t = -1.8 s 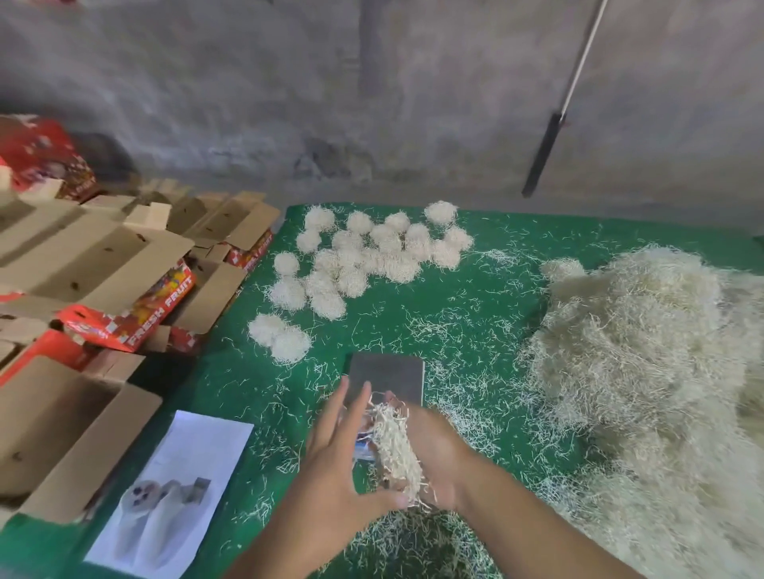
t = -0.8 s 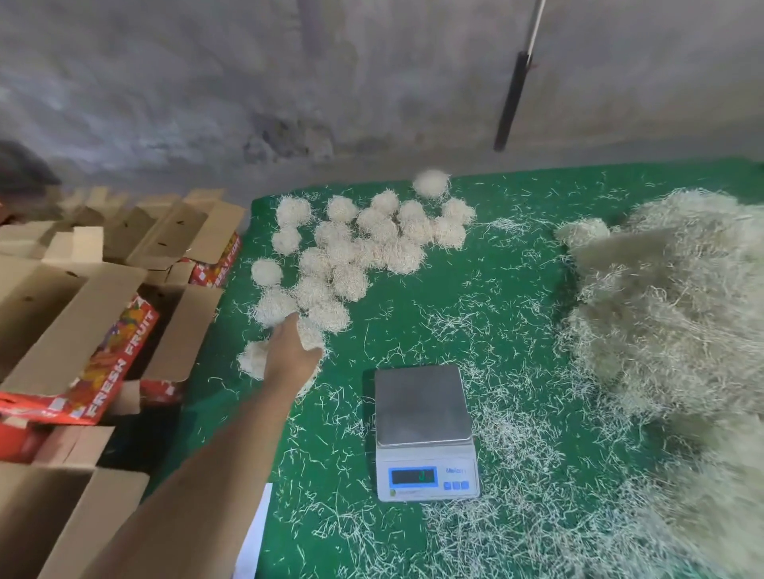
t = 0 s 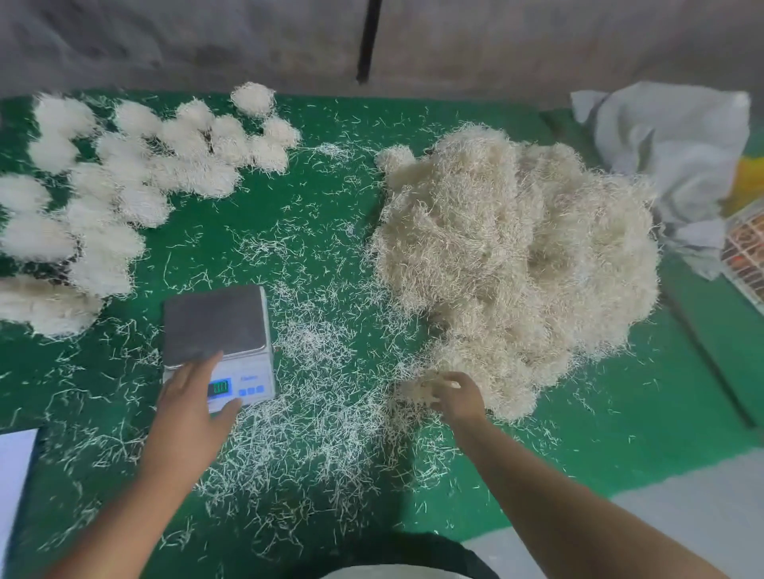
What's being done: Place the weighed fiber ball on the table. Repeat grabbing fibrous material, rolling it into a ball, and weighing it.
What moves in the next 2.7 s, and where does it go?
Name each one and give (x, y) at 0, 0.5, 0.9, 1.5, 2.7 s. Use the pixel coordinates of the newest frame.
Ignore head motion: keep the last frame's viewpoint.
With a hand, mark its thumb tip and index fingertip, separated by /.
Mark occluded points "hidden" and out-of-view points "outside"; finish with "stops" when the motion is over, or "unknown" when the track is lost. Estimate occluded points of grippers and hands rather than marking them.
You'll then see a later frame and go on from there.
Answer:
pale fiber ball: hidden hidden (429, 423) (404, 441) (259, 488)
left hand: (235, 407)/(218, 357) (356, 428)/(334, 382) (454, 407)/(428, 387) (419, 428)/(412, 415) (242, 474)/(235, 476)
right hand: (436, 385)/(440, 379) (452, 392)/(454, 371) (428, 423)/(423, 413) (467, 404)/(462, 359) (286, 487)/(308, 408)

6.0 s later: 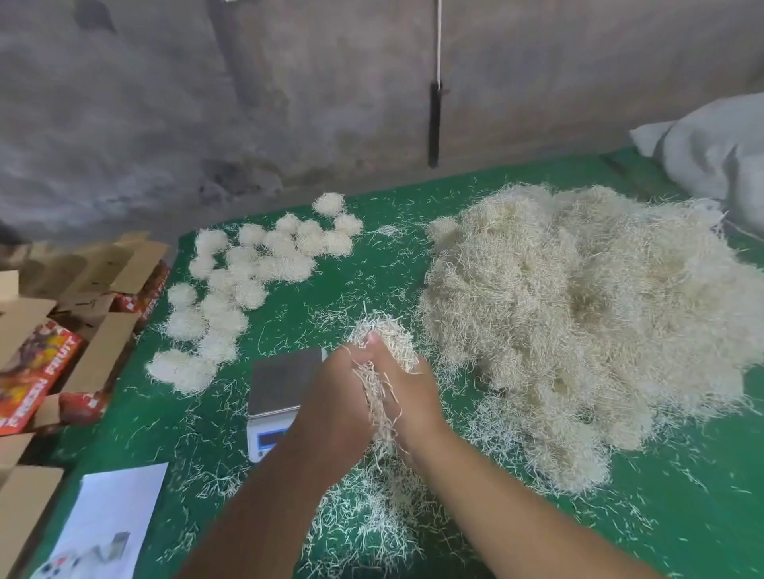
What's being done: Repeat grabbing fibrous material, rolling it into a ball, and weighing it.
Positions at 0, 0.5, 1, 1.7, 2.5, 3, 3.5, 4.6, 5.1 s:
pale fiber ball: (381, 358) (390, 365) (372, 396) (425, 376) (423, 410) (394, 409) (409, 410) (466, 375) (333, 441)
left hand: (370, 362)/(374, 361) (350, 396)/(381, 414) (348, 368)/(378, 376) (426, 380)/(414, 322) (411, 380)/(456, 394) (410, 412)/(386, 362) (413, 406)/(411, 399) (386, 368)/(426, 399) unknown
right hand: (373, 324)/(411, 338) (413, 314)/(402, 326) (355, 394)/(356, 405) (424, 344)/(380, 353) (393, 373)/(385, 384) (372, 457)/(386, 355) (433, 346)/(383, 351) (469, 337)/(457, 357) (330, 426)/(313, 441)

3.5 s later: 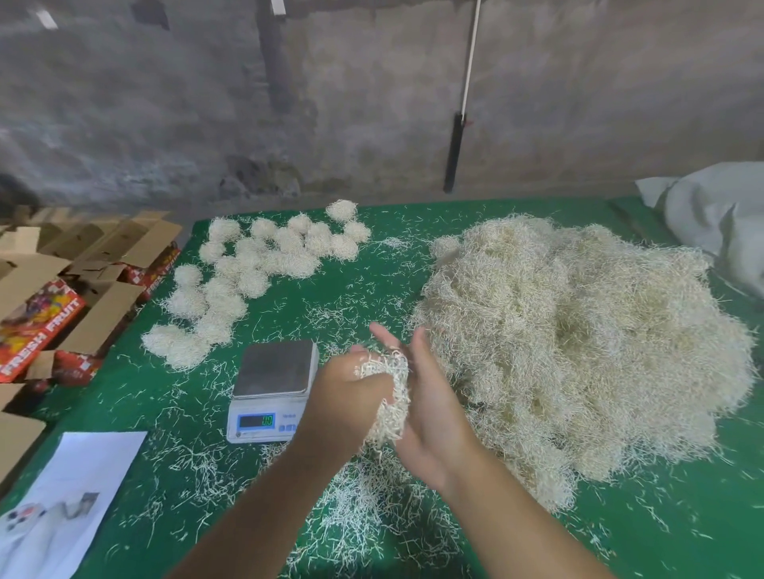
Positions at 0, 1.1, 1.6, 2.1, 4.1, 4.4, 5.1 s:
pale fiber ball: (384, 394) (443, 373) (310, 420) (199, 493) (270, 358) stops
left hand: (388, 387)/(387, 381) (369, 349)/(402, 388) unknown
right hand: (413, 332)/(368, 334) (450, 336)/(435, 351) (309, 400)/(291, 415) (227, 438)/(229, 442) (421, 531)/(417, 506) (454, 511)/(453, 525) (501, 446)/(516, 413)

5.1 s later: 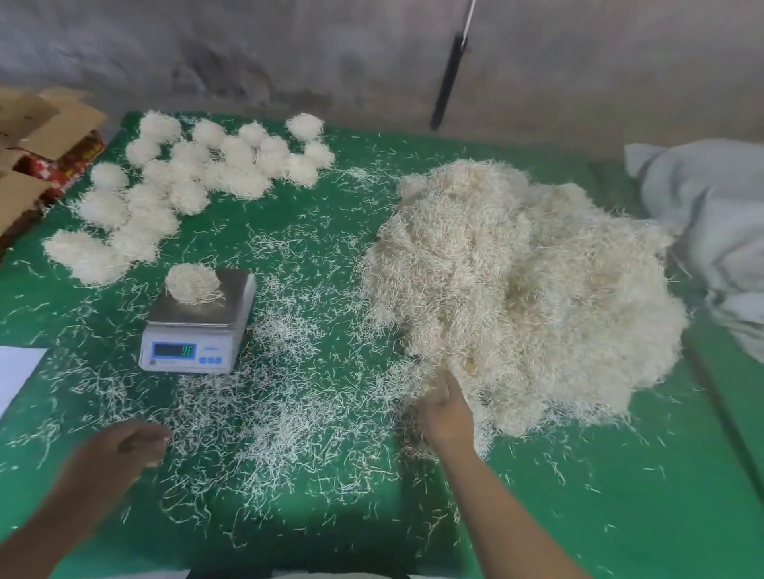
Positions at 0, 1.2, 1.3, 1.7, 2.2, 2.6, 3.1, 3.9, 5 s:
pale fiber ball: (193, 284) (193, 284) (193, 284) (193, 284) (193, 284) (193, 284) (193, 284) (193, 284) (172, 272)
loose clump of fibers: hidden (315, 403) (312, 407) (292, 426) (252, 399) (242, 383) (205, 397) hidden hidden
left hand: (156, 456)/(166, 444) (303, 401)/(297, 374) (292, 391)/(296, 380) (289, 404)/(285, 393) (260, 402)/(258, 349) (235, 352)/(242, 353) (217, 394)/(225, 374) (134, 325)/(179, 344) (134, 269)/(140, 243)
right hand: (426, 400)/(448, 369) (328, 431)/(346, 406) (326, 439)/(359, 369) (337, 423)/(336, 423) (348, 406)/(366, 343) (343, 412)/(347, 420) (296, 350)/(299, 347) (180, 308)/(139, 334) (143, 285)/(144, 258)

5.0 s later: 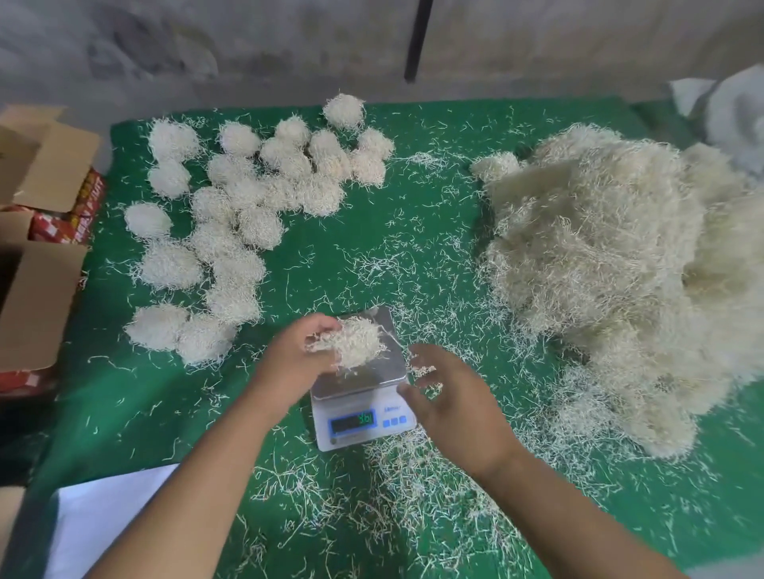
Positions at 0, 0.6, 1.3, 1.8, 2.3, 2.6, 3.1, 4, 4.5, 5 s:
loose clump of fibers: hidden hidden hidden hidden (399, 365) (472, 415) (583, 450) (746, 438) outside outside
left hand: (339, 357)/(347, 326) (341, 336)/(348, 301) (334, 341)/(338, 300) (346, 354)/(340, 309) (383, 386)/(394, 336) (494, 451)/(449, 373) (555, 425)/(568, 415) (728, 428)/(733, 415) outside/(757, 415) outside/(686, 404)
right hand: (403, 386)/(401, 355) (461, 426)/(456, 407) (457, 423)/(451, 403) (490, 452)/(484, 436) (471, 407)/(472, 374) (478, 405)/(501, 423) (613, 449)/(616, 455) outside/(753, 406) outside outside

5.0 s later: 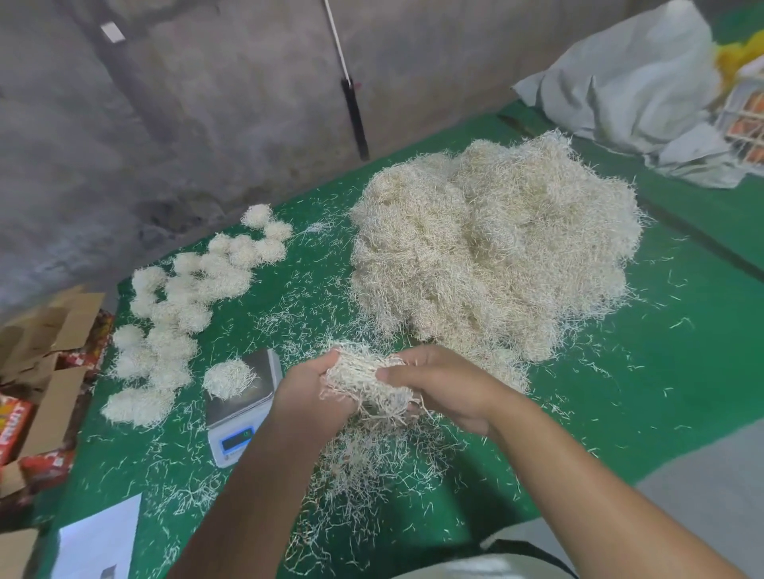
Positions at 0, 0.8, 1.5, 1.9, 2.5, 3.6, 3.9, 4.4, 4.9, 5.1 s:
pale fiber ball: (228, 378) (228, 378) (228, 378) (228, 378) (228, 378) (239, 373) (257, 379) (185, 386) (183, 360) (186, 344)
loose clump of fibers: (368, 381) (368, 365) (452, 332) (462, 333) (417, 306) hidden hidden hidden hidden hidden
left hand: (359, 379)/(325, 347) (294, 367)/(262, 356) (299, 360)/(281, 348) (308, 352)/(291, 336) (360, 273)/(392, 296) (229, 370)/(212, 348) (232, 387)/(230, 366) (116, 370)/(129, 363) (130, 359)/(165, 355) (111, 349)/(148, 342)
right hand: (373, 376)/(380, 382) (440, 333)/(448, 333) (462, 303)/(465, 307) (480, 309)/(479, 310) (419, 283)/(416, 286) (280, 443)/(282, 440) (294, 453)/(305, 449) (177, 344)/(195, 344) (95, 341)/(102, 366) (119, 311)/(154, 311)

